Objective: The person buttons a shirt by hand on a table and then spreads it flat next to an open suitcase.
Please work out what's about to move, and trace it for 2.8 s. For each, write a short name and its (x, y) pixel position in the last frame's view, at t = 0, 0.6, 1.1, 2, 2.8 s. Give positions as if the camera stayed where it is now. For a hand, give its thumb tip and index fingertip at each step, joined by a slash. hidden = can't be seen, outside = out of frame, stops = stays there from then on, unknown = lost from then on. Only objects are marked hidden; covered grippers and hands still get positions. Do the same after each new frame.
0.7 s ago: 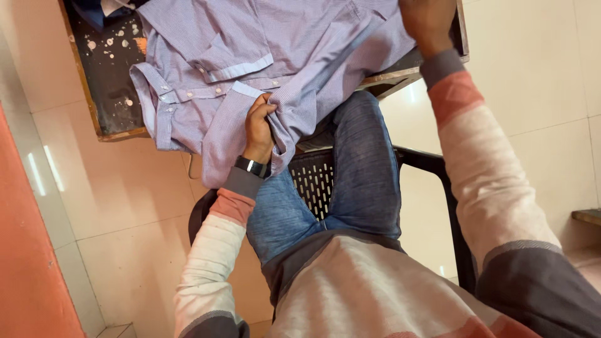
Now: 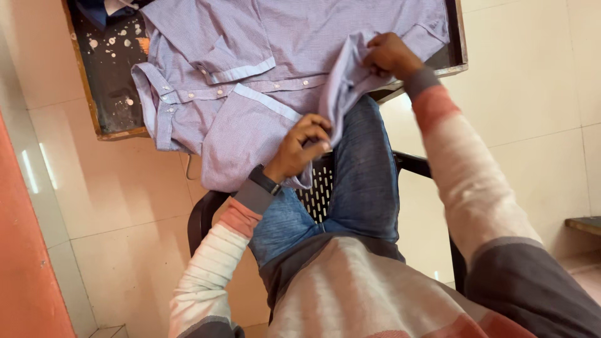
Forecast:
lavender button-up shirt: (282, 75) (316, 95) (299, 82) (297, 66) (305, 62)
left hand: (325, 147)/(323, 145) (348, 184)/(346, 183) (316, 168)/(291, 146) (217, 58)/(206, 52) (247, 130)/(229, 105)
right hand: (365, 61)/(365, 54) (482, 152)/(479, 139) (449, 17)/(448, 14) (453, 21)/(441, 23) (449, 58)/(468, 52)

